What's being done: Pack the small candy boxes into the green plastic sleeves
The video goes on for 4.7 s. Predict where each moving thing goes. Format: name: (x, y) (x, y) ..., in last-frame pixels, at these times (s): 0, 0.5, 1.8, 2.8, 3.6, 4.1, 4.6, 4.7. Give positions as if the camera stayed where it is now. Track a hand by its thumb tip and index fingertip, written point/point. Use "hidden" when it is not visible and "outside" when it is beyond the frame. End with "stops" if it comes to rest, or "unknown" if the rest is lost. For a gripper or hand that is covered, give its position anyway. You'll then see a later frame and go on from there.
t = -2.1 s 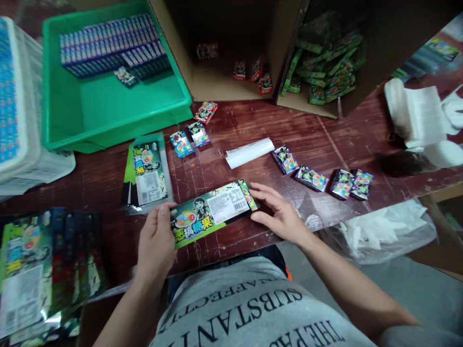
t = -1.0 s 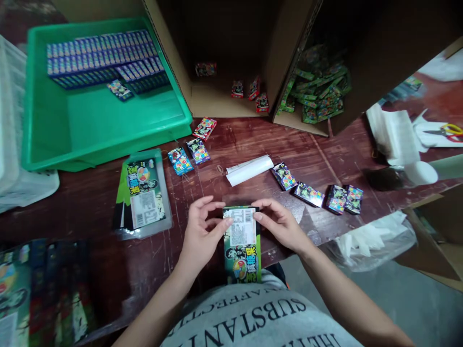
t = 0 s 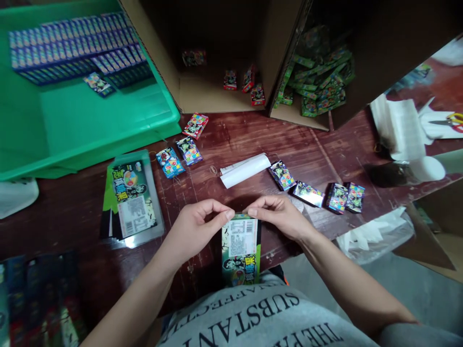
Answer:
green plastic candy sleeve: (241, 251) (243, 246) (237, 238) (207, 232) (181, 341) outside outside outside
stack of filled green sleeves: (40, 302) (40, 302) (40, 302) (40, 302) (40, 302) (40, 302) outside outside
left hand: (234, 215)/(233, 218) (238, 213)/(236, 217) (231, 207)/(231, 210) (173, 249)/(169, 206) outside outside outside outside
right hand: (249, 214)/(247, 215) (233, 164)/(229, 157) (243, 193)/(237, 175) (307, 235)/(305, 234) (226, 303)/(207, 267) outside outside outside

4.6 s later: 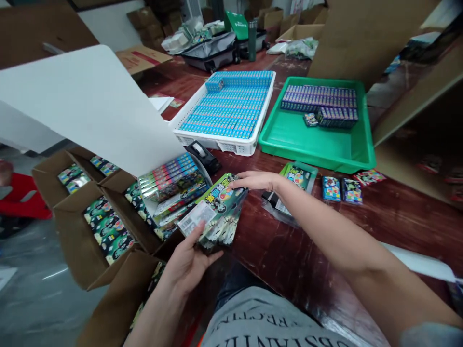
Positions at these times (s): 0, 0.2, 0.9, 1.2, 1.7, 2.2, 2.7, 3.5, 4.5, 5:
green plastic candy sleeve: (211, 205) (213, 205) (310, 248) (298, 235) (321, 236) (302, 238) (240, 210) (158, 203) hidden hidden
stack of filled green sleeves: (221, 222) (222, 224) (301, 290) (305, 264) (314, 262) (307, 262) (258, 234) (175, 212) (183, 207) (180, 208)
green plastic candy sleeve: hidden hidden (295, 320) (317, 293) (302, 289) stops
left hand: (208, 223)/(208, 217) (208, 228)/(209, 218) (295, 249)/(304, 285) (278, 261)/(266, 237) (290, 279)/(279, 212) (260, 265)/(250, 210) (171, 200)/(155, 175) (115, 195)/(148, 183) (179, 221)/(163, 192) (143, 199)/(123, 175)
right hand: (225, 187)/(229, 182) (229, 185)/(231, 180) (340, 345)/(313, 258) (322, 283)/(305, 226) (410, 283)/(378, 231) (328, 277)/(314, 234) (271, 244)/(249, 202) (191, 211)/(162, 195) (198, 206)/(181, 201) (196, 204)/(182, 200)

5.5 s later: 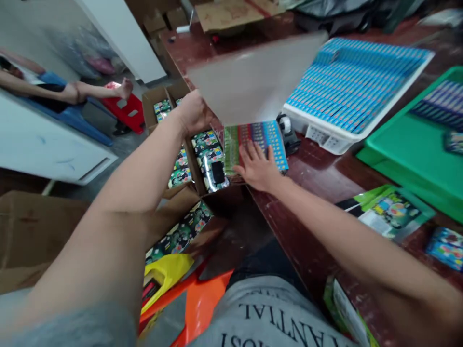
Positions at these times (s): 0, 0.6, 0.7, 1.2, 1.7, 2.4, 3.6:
right hand: (237, 168)/(240, 151) (277, 174)/(266, 159) (278, 172)/(266, 158) (273, 182)/(267, 163) (285, 130)/(287, 136) (297, 170)/(295, 163) (265, 181)/(285, 170)

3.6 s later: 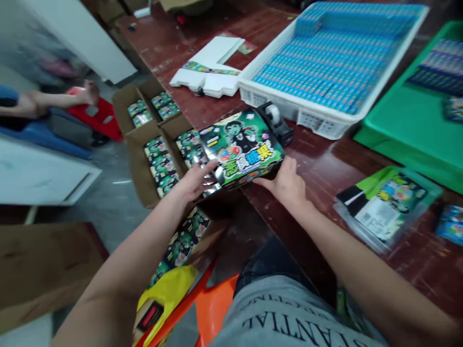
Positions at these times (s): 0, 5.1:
left hand: (216, 155)/(213, 158) (276, 173)/(277, 169)
right hand: (258, 177)/(278, 162) (296, 206)/(302, 208)

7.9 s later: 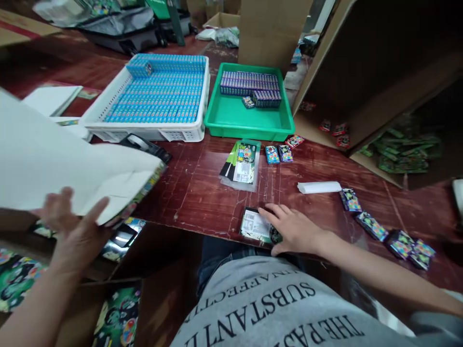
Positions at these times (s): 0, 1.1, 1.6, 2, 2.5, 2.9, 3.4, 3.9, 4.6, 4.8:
green plastic candy sleeve: (268, 228) (192, 190) stops
bunch of blue candy boxes: (140, 68) (140, 68) (131, 62) (135, 62) (140, 62) (218, 74) (266, 136) (277, 144) (270, 144) (270, 143)
right hand: (272, 249)/(258, 208) (201, 112)/(202, 110) (198, 69)/(201, 72) (185, 53)/(189, 56) (180, 47)/(185, 46) (243, 63)/(230, 80) (290, 134)/(294, 133) (283, 134)/(281, 145) (276, 131)/(274, 135) (285, 116)/(284, 124)

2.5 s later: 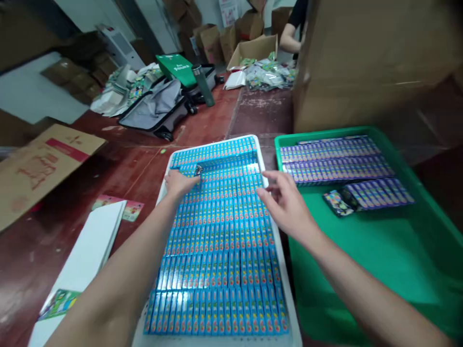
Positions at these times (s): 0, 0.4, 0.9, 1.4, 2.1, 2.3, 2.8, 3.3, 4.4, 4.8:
bunch of blue candy boxes: (188, 173) (390, 291) outside outside outside outside stops
bunch of purple candy boxes: (378, 194) (378, 194) (378, 194) (378, 194) (378, 194) (378, 194) (371, 185) (375, 192) outside hidden
left hand: (202, 181)/(183, 171) (383, 315)/(390, 276) outside outside outside outside (356, 184)/(341, 181) (361, 187)/(365, 194) unknown
right hand: (262, 191)/(262, 177) outside/(412, 288) outside outside outside outside (404, 196)/(414, 183) (387, 200)/(403, 185) unknown

